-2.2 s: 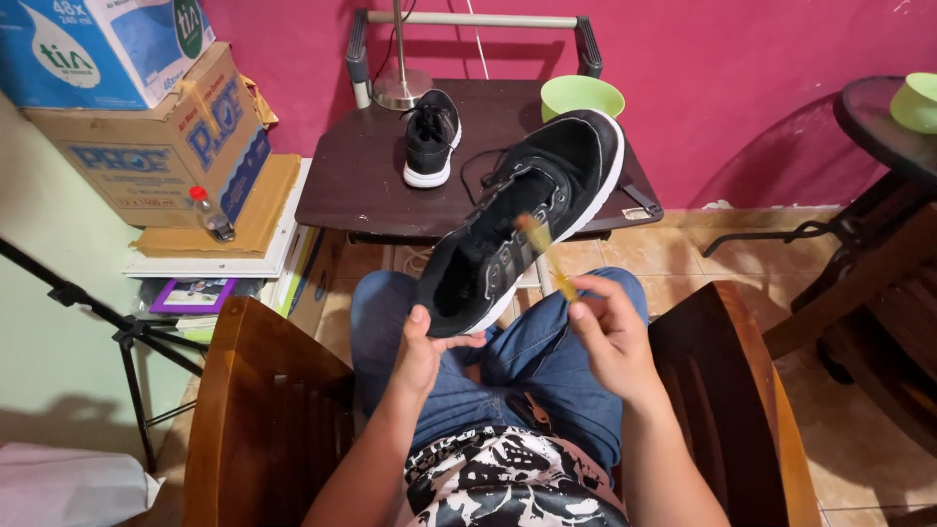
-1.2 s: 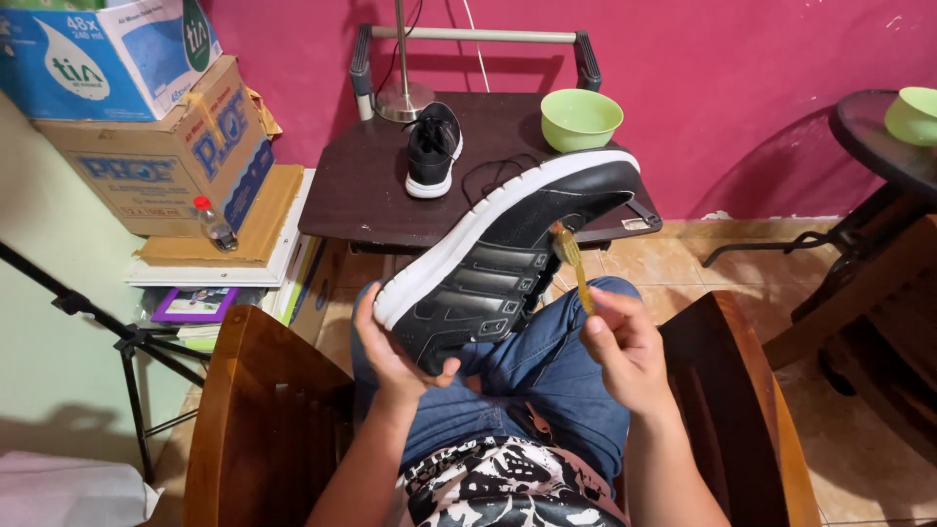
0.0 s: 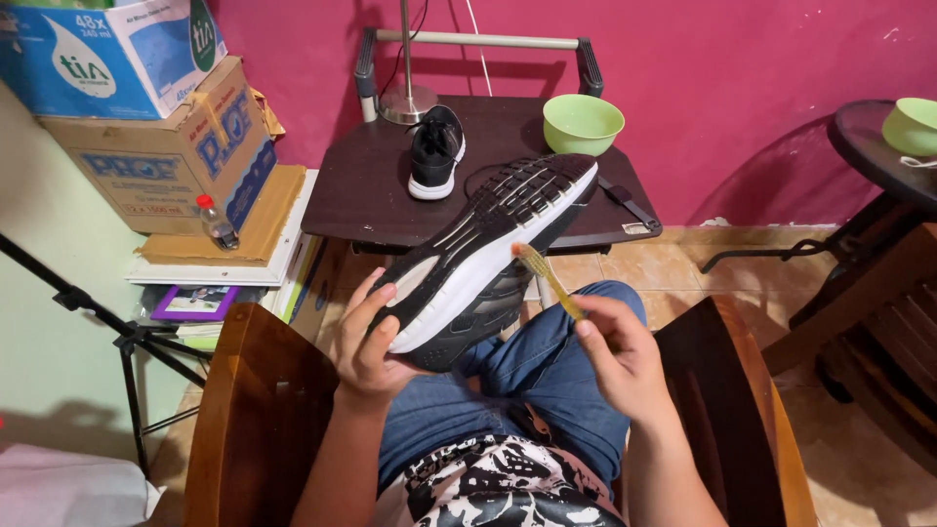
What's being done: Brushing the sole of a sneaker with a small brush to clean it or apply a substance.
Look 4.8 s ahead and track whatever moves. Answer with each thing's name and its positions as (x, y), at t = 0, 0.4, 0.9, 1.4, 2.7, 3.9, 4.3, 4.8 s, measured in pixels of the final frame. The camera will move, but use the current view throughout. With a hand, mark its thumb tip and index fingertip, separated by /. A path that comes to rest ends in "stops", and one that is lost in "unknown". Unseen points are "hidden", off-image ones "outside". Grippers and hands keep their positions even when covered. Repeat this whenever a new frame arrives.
yellow toothbrush: (555, 287) (509, 321) (526, 302) (520, 297) (627, 254) (562, 271) (561, 269) (532, 300)
left hand: (456, 367)/(394, 320) (451, 363)/(374, 299) (454, 363)/(355, 285) (470, 344)/(373, 287) (424, 342)/(361, 333) (467, 361)/(393, 321) (479, 368)/(404, 311) (459, 359)/(418, 313)
right hand: (584, 325)/(572, 298) (542, 340)/(531, 324) (557, 327)/(547, 309) (548, 327)/(540, 307) (621, 303)/(627, 278) (581, 316)/(587, 287) (582, 315)/(579, 288) (547, 326)/(542, 302)

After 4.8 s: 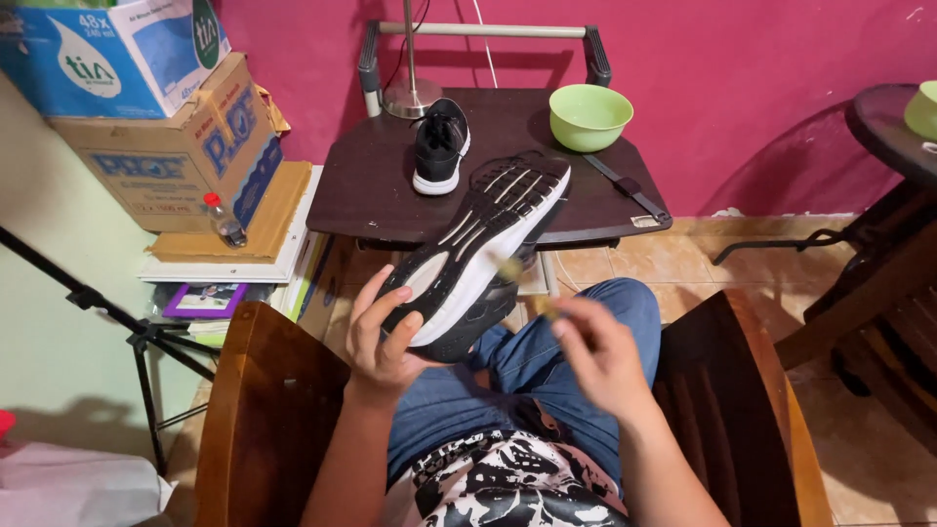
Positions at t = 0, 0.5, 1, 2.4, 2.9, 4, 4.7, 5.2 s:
black sneaker with white midsole: (476, 258) (480, 259) (479, 255) (482, 264) (482, 263) (480, 265) (489, 271) (491, 279)
yellow toothbrush: (537, 297) (556, 268) (527, 300) (567, 266) (522, 311) (563, 271) (612, 245) (593, 270)
left hand: (463, 359)/(420, 314) (458, 359)/(443, 331) (443, 342)/(447, 336) (470, 368)/(424, 323) (471, 366)/(414, 315) (476, 367)/(436, 338) (471, 363)/(434, 343) (457, 368)/(410, 344)
right hand: (553, 323)/(547, 299) (574, 319)/(568, 293) (559, 333)/(551, 311) (587, 311)/(585, 286) (550, 341)/(544, 318) (587, 317)/(583, 291) (617, 293)/(617, 266) (603, 307)/(606, 284)

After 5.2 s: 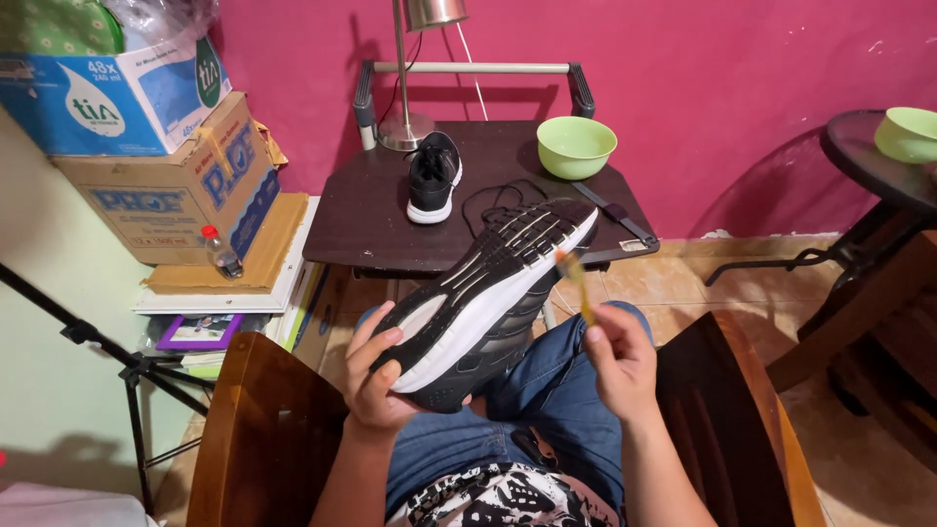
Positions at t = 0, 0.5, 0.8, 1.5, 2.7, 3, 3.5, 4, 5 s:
yellow toothbrush: (581, 293) (586, 307) (577, 310) (614, 277) (627, 268) (622, 301) (627, 302) (609, 291) (607, 260)
left hand: (449, 392)/(402, 368) (430, 374)/(425, 406) (440, 371)/(429, 411) (430, 425)/(429, 415) (433, 400)/(412, 364) (428, 386)/(441, 397) (429, 396)/(429, 390) (423, 384)/(432, 393) (429, 364)/(447, 371)
right hand: (592, 329)/(595, 306) (607, 343)/(599, 320) (600, 339)/(597, 318) (647, 315)/(639, 292) (679, 289)/(666, 286) (672, 322)/(653, 309) (684, 320)/(661, 307) (653, 312)/(634, 298) (632, 281)/(622, 269)

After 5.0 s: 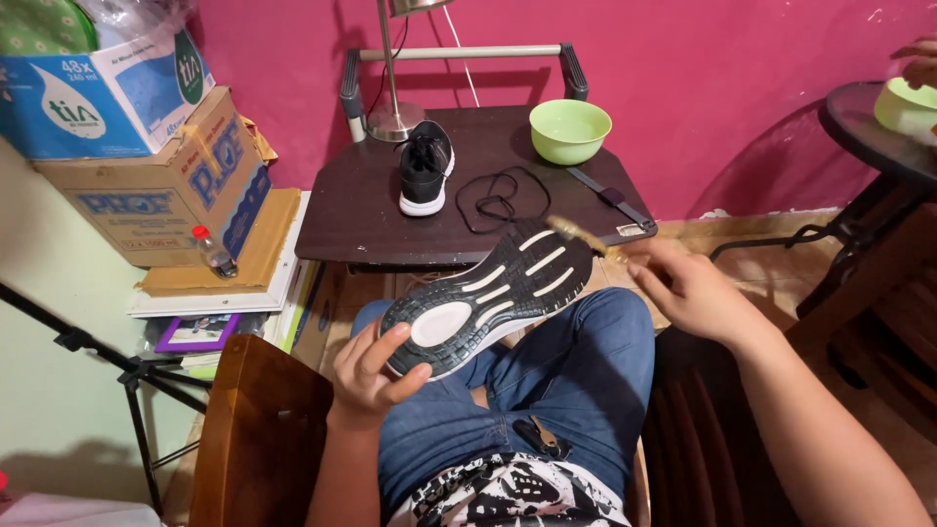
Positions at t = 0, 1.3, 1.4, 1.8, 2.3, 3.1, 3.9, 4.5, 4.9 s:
black sneaker with white midsole: (486, 297) (489, 309) (489, 308) (498, 316) (493, 307) (492, 308) (498, 307) stops
left hand: (422, 361)/(440, 368) (419, 394)/(419, 383) (419, 395)/(422, 386) (418, 374)/(429, 392) (421, 343)/(425, 374) (415, 358)/(424, 384) (428, 344)/(431, 375) stops
right hand: (628, 269)/(618, 256) (635, 256)/(622, 247) (636, 253)/(627, 243) (640, 256)/(618, 243) (634, 259)/(615, 244) (642, 248)/(632, 237) (631, 248)/(625, 236) (635, 249)/(629, 243) (636, 250)/(632, 247)

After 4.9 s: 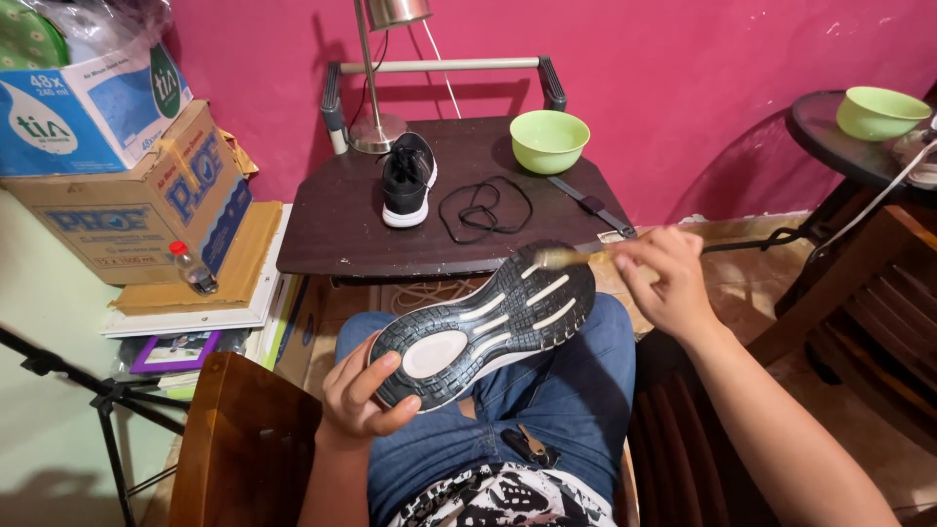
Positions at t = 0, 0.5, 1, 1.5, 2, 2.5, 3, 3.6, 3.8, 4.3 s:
black sneaker with white midsole: (482, 325) (483, 328) (483, 324) (463, 302) (473, 306) (478, 312) (482, 317) (478, 325) (479, 335) (467, 336)
yellow toothbrush: (589, 258) (579, 273) (565, 280) (572, 249) (584, 238) (583, 239) (579, 243) (582, 258) (583, 262) (566, 281)
left hand: (412, 364)/(416, 393) (409, 365)/(410, 394) (411, 356)/(419, 391) (400, 349)/(414, 342) (413, 366)/(430, 373) (408, 346)/(424, 377) (418, 350)/(429, 382) (405, 371)/(413, 395) (396, 383)/(406, 404) (370, 386)/(382, 403)
right hand: (615, 258)/(612, 255) (611, 271)/(602, 261) (597, 279)/(584, 268) (602, 263)/(595, 254) (619, 254)/(613, 242) (617, 255)/(610, 244) (612, 258)/(606, 246) (619, 260)/(608, 254) (621, 261)/(611, 256) (604, 278)/(599, 269)

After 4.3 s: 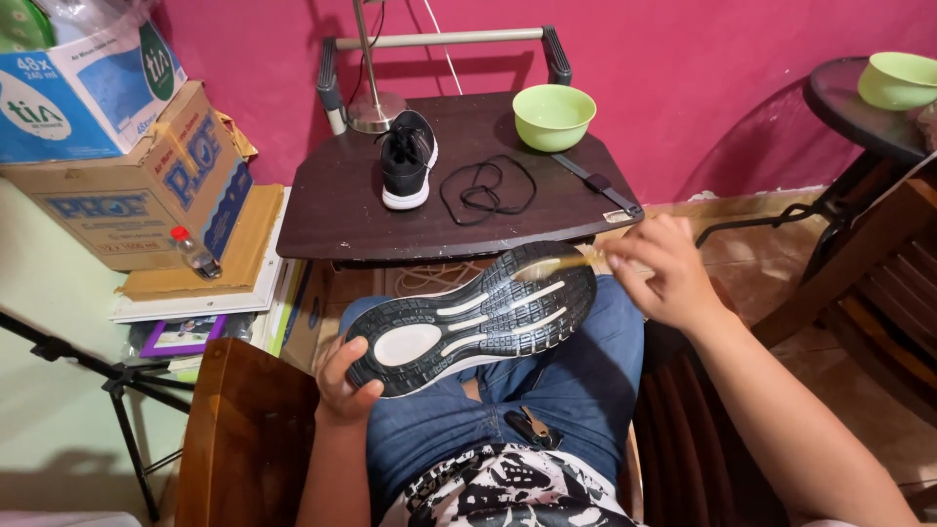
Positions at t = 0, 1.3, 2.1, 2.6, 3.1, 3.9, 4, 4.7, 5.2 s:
left hand: (374, 369)/(386, 386) (373, 373)/(368, 370) (378, 362)/(388, 378) (375, 361)/(389, 374) (376, 364)/(389, 376) (376, 357)/(390, 371) (377, 357)/(389, 371) (373, 369)/(380, 369) (375, 365)/(379, 369)

